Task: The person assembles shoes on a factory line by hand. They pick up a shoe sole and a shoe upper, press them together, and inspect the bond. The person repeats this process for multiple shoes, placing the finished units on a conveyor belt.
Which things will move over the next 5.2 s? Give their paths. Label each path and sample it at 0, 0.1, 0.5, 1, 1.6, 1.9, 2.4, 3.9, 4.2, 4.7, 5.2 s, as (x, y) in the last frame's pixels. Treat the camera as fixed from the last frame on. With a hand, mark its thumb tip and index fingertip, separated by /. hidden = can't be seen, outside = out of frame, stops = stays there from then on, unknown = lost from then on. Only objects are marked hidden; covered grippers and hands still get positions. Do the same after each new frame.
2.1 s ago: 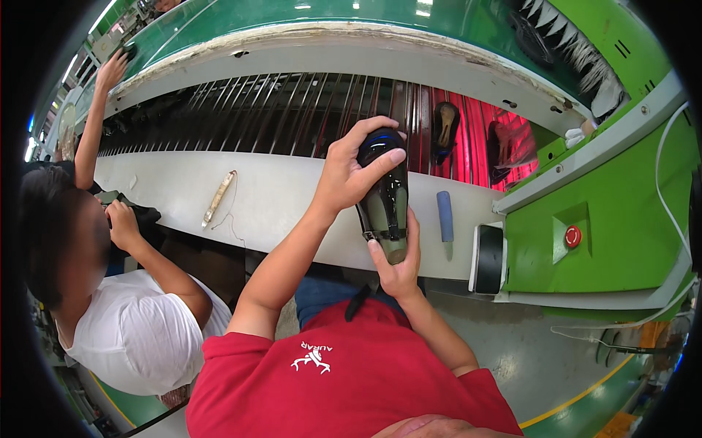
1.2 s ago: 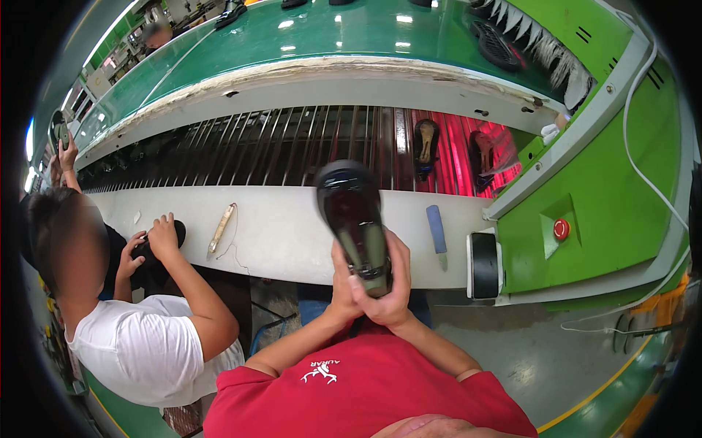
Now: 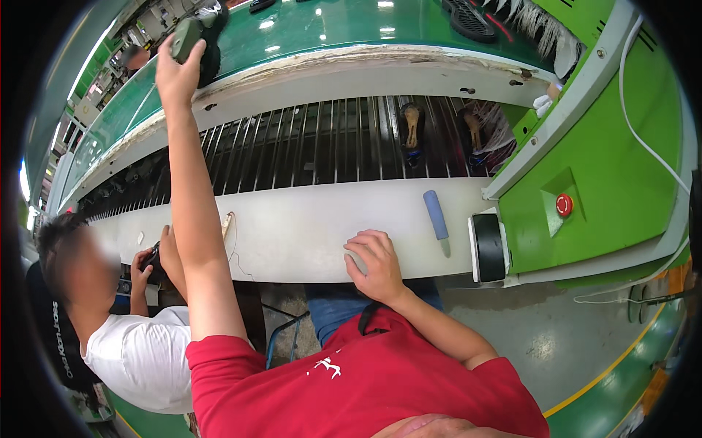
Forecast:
black patent shoe with sole on green last: (202, 44) (221, 47) (196, 63) stops
black rubber shoe sole: hidden hidden hidden hidden hidden hidden hidden hidden (503, 23) outside (395, 191)
left hand: (207, 34)/(181, 34) (213, 40)/(187, 38) (292, 127)/(296, 119) (363, 190)/(371, 187) (360, 187)/(367, 185) (360, 187)/(367, 185) (359, 187)/(367, 185) (375, 187)/(381, 184) (377, 186)/(382, 184) (369, 185)/(375, 182) (355, 156)/(363, 139)
right hand: (353, 256)/(353, 247) (353, 256)/(353, 247) (350, 259)/(350, 254) (349, 261)/(349, 257) (350, 262)/(349, 257) (350, 261)/(350, 258) (349, 262)/(349, 259) (523, 38)/(552, 46) (491, 31)/(526, 27) outside (392, 151)/(414, 103)

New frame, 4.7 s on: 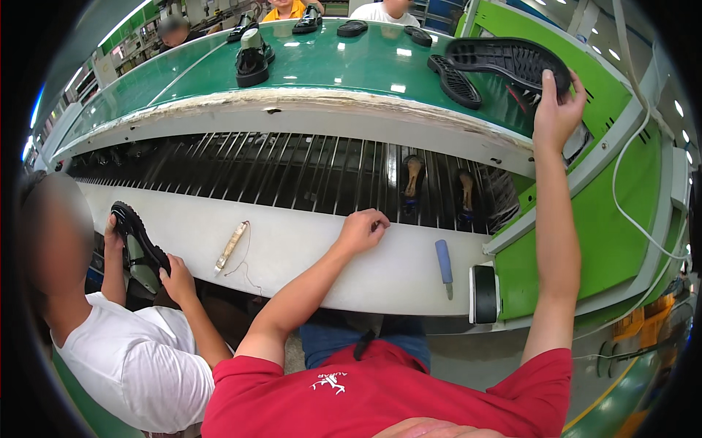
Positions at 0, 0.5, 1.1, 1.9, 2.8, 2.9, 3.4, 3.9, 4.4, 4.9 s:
black rubber shoe sole: (507, 61) (448, 239) (408, 268) (430, 266) (414, 306) (415, 303) (378, 255) (365, 253) (363, 252) (384, 265)
black patent shoe upper on green last: (465, 193) (465, 193) (465, 193) (465, 193) (465, 193) (465, 193) (465, 193) (450, 188) (454, 184) (433, 224)
left hand: (380, 225)/(385, 224) (389, 197)/(395, 183) (392, 286)/(390, 277) (413, 264)/(408, 241) (415, 310)/(405, 283) (418, 311)/(411, 283) (368, 206)/(366, 209) (365, 207)/(360, 213) (367, 204)/(361, 211) (355, 197)/(349, 190)
right hand: (545, 73)/(564, 69) (431, 199)/(455, 162) (411, 281)/(413, 266) (422, 266)/(429, 252) (429, 309)/(430, 283) (441, 305)/(427, 283) (437, 201)/(459, 184) (440, 204)/(466, 191) (461, 188)/(472, 183) (482, 240)/(457, 227)

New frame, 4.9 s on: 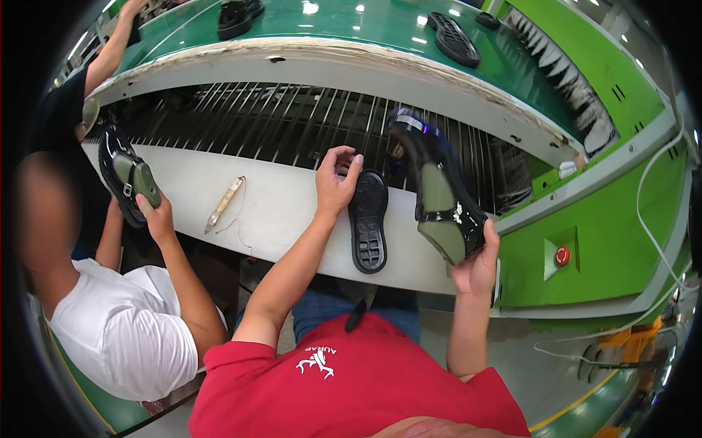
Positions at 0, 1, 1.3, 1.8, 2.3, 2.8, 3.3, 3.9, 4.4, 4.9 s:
black rubber shoe sole: (369, 221) (369, 221) (369, 221) (369, 221) (369, 221) (369, 221) (369, 221) (369, 221) (369, 221) (395, 208)
black patent shoe upper on green last: (441, 195) (512, 193) (515, 192) (533, 186) (532, 195) (539, 195) (534, 196) (494, 214) (445, 218) (432, 220)
left hand: (359, 158)/(353, 150) (436, 142)/(494, 102) (450, 159)/(484, 103) (342, 35)/(428, 44) (486, 150)/(524, 106) (481, 177)/(517, 112) (480, 160)/(538, 119) (481, 160)/(479, 120) (421, 165)/(416, 162) (394, 160)/(388, 138)
right hand: (490, 220)/(465, 202) (530, 248)/(470, 209) (525, 249)/(466, 203) (529, 279)/(477, 205) (537, 285)/(480, 219) (520, 293)/(489, 209) (516, 295)/(484, 213) (467, 285)/(438, 227) (417, 259)/(456, 224) (414, 255)/(441, 227)

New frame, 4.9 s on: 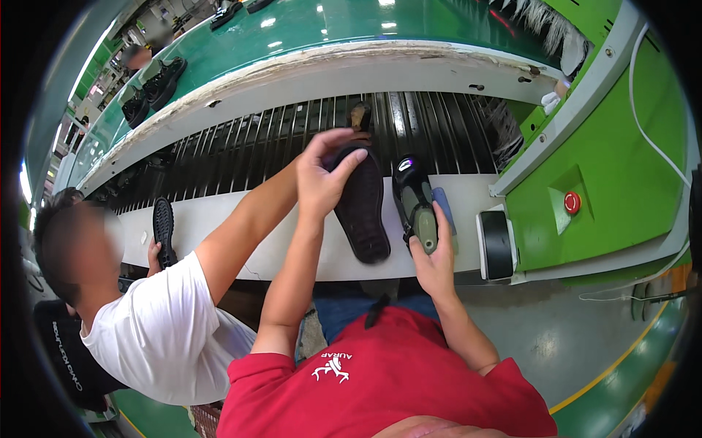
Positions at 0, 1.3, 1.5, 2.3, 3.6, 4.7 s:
black rubber shoe sole: (360, 204) (360, 206) (358, 240) (353, 229) (327, 228) (336, 203)
black patent shoe upper on green last: (416, 201) (407, 248) (407, 248) (407, 248) (395, 237) (357, 251)
left hand: (361, 153)/(348, 133) (386, 183)/(374, 170) (391, 199)/(379, 175) (376, 167)/(378, 169) (305, 183)/(365, 161) (385, 218)/(364, 170)
right hand: (414, 240)/(436, 204) (414, 218)/(450, 173) (402, 206)/(440, 152) (411, 183)/(427, 152) (398, 299)/(441, 247) (389, 307)/(417, 254)

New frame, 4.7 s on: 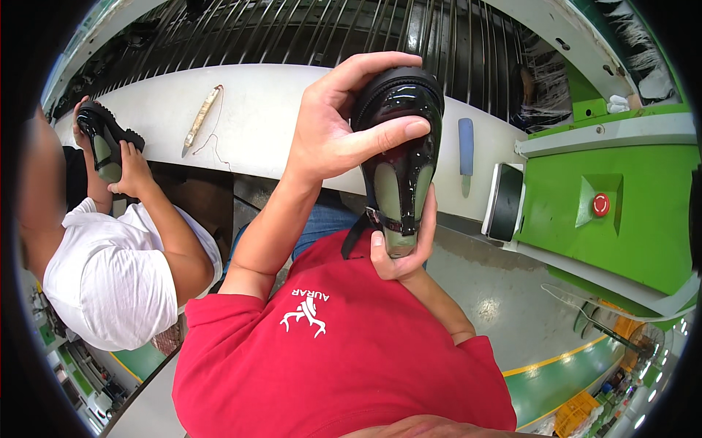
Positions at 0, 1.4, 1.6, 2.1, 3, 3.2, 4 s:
black rubber shoe sole: (395, 79) (398, 87) (378, 103) (418, 114) (392, 105) (381, 102) (384, 133)
black patent shoe upper on green last: (400, 164) (398, 169) (410, 166) (451, 153) (420, 151) (406, 157) (354, 174)
left hand: (424, 129)/(413, 61) (420, 123)/(423, 67) (421, 126)/(417, 59) (408, 143)/(402, 112) (395, 111)/(391, 81) (421, 106)/(410, 62) (309, 108)/(339, 90)
right hand: (378, 236)/(428, 183) (381, 237)/(430, 183) (393, 236)/(442, 178) (443, 230)/(464, 179) (427, 224)/(455, 170) (416, 228)/(447, 168) (377, 193)/(421, 126)

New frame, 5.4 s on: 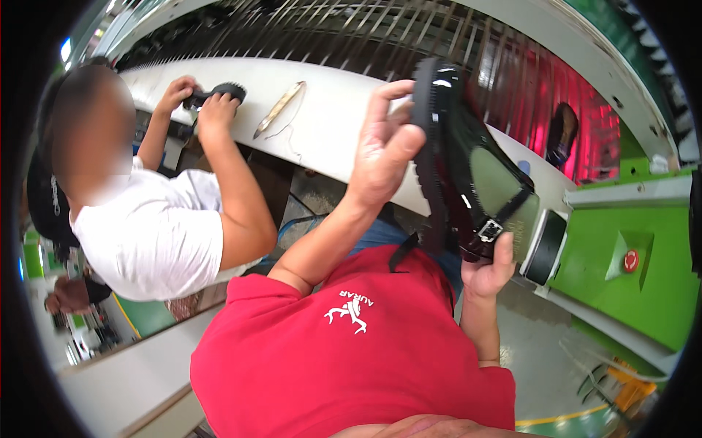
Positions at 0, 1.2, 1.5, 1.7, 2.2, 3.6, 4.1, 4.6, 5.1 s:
black rubber shoe sole: (428, 164) (412, 197) (474, 202) (520, 207) (505, 158) (508, 180) (508, 192) (435, 215) (435, 225)
black patent shoe upper on green last: (477, 175) (467, 201) (480, 206) (483, 201) (445, 148) (473, 179) (472, 197) (429, 186) (431, 198)
left hand: (409, 126)/(411, 83) (400, 142)/(448, 119) (427, 193)/(452, 142) (470, 245)/(505, 143) (459, 174)/(463, 115) (464, 215)/(468, 149) (462, 240)/(473, 163) (379, 218)/(414, 203) (421, 243)/(424, 184)
right hand: (500, 237)/(507, 200) (500, 264)/(518, 218) (512, 242)/(538, 197) (483, 218)/(497, 172) (556, 143)/(503, 109) (533, 174)/(501, 141) (524, 198)/(501, 155) (446, 227)/(457, 149) (436, 237)/(474, 173)

